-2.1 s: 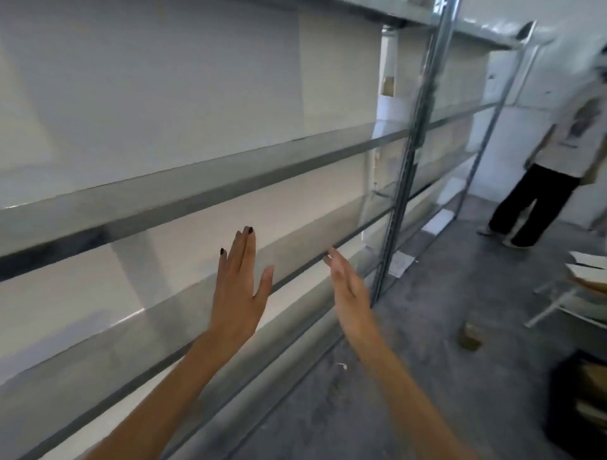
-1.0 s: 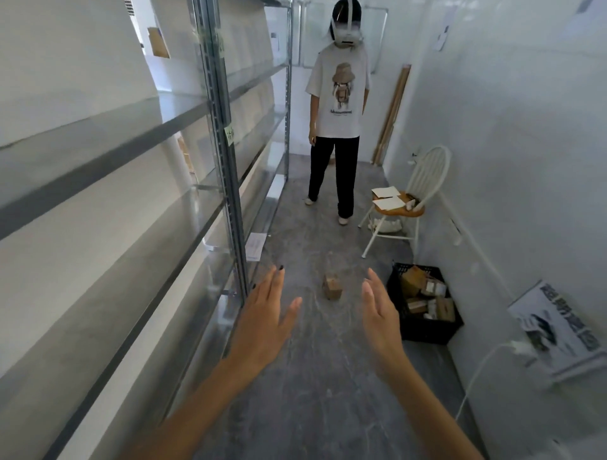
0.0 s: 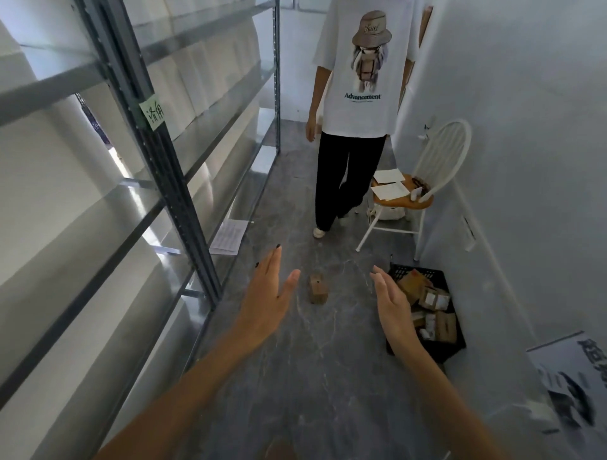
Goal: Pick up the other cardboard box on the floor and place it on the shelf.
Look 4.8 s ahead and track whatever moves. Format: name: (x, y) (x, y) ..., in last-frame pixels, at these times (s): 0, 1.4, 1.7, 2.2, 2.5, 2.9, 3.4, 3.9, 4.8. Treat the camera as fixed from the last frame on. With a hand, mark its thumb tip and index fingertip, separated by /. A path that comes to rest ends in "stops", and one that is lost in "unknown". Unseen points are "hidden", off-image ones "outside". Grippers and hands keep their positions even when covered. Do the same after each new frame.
small cardboard box with red print and a green 泰安 note: (318, 288) (318, 288) (318, 288) (318, 288) (318, 288) (319, 281) (318, 226) (306, 139) (267, 102)
left hand: (297, 271)/(278, 244) (304, 178)/(293, 178) (295, 188)/(286, 190) (303, 239)/(298, 239) (310, 274)/(309, 272) (315, 275)/(314, 271) (307, 220)/(310, 212) (295, 132)/(295, 123) (258, 95)/(256, 101)
right hand: (378, 276)/(374, 266) (363, 201)/(359, 207) (351, 210)/(350, 218) (338, 246)/(338, 253) (328, 274)/(329, 278) (325, 274)/(322, 271) (328, 215)/(326, 214) (315, 124)/(315, 121) (285, 85)/(276, 79)

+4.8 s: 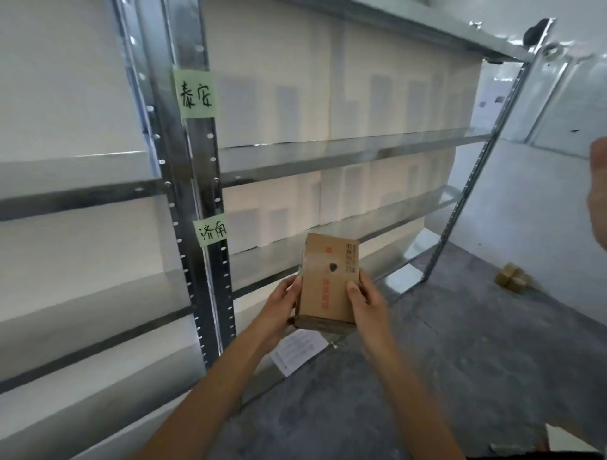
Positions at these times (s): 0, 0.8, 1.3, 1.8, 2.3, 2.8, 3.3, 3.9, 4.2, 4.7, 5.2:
small cardboard box with red print and a green 泰安 note: (327, 282) (89, 328) outside outside outside outside outside outside outside hidden hidden
left hand: (299, 276)/(306, 276) (32, 344)/(69, 333) outside outside outside outside unknown
right hand: (351, 280)/(346, 264) (107, 314)/(112, 288) outside outside outside outside outside outside unknown

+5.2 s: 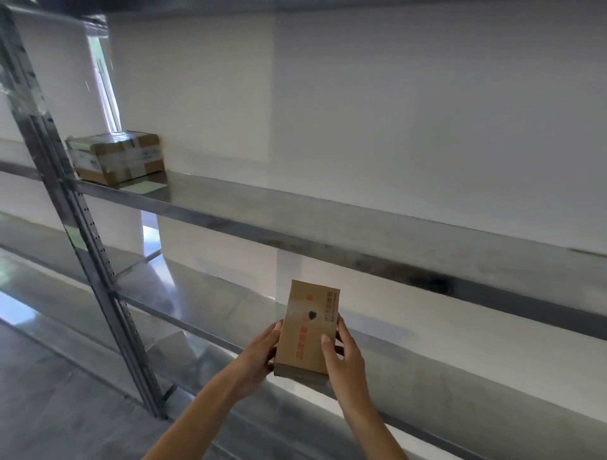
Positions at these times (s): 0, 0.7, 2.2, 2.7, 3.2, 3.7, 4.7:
small cardboard box with red print and a green 泰安 note: (307, 330) (255, 301) (213, 270) (228, 281) (231, 286) (236, 295) (248, 297)
left hand: (282, 320)/(301, 322) (238, 290)/(257, 298) (195, 263)/(231, 269) (207, 271)/(227, 276) (205, 281)/(241, 279) (208, 306)/(235, 269) (214, 280)/(215, 288)
right hand: (322, 331)/(333, 311) (260, 298)/(281, 286) (200, 285)/(245, 260) (193, 300)/(268, 275) (213, 308)/(264, 278) (225, 317)/(263, 305) (260, 311)/(283, 293)

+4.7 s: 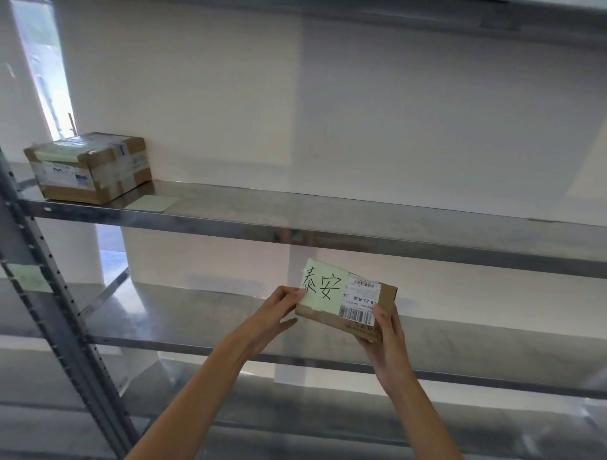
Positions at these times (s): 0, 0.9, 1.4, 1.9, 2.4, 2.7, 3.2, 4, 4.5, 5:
small cardboard box with red print and a green 泰安 note: (346, 300) (314, 301) (252, 306) (167, 306) (151, 301) (143, 294) (115, 292) (124, 286) (133, 290) (136, 292)
left hand: (305, 291)/(302, 299) (273, 303)/(276, 296) (206, 312)/(219, 304) (124, 307)/(135, 299) (107, 301)/(121, 294) (102, 296)/(117, 292) (81, 291)/(97, 291) (91, 286)/(101, 281) (106, 285)/(114, 292) (107, 286)/(114, 292)
right hand: (370, 309)/(371, 289) (340, 304)/(342, 286) (275, 309)/(285, 287) (188, 311)/(204, 289) (170, 304)/(187, 285) (162, 297)/(173, 279) (128, 293)/(140, 279) (139, 285)/(154, 282) (146, 290)/(153, 288) (152, 293)/(157, 292)

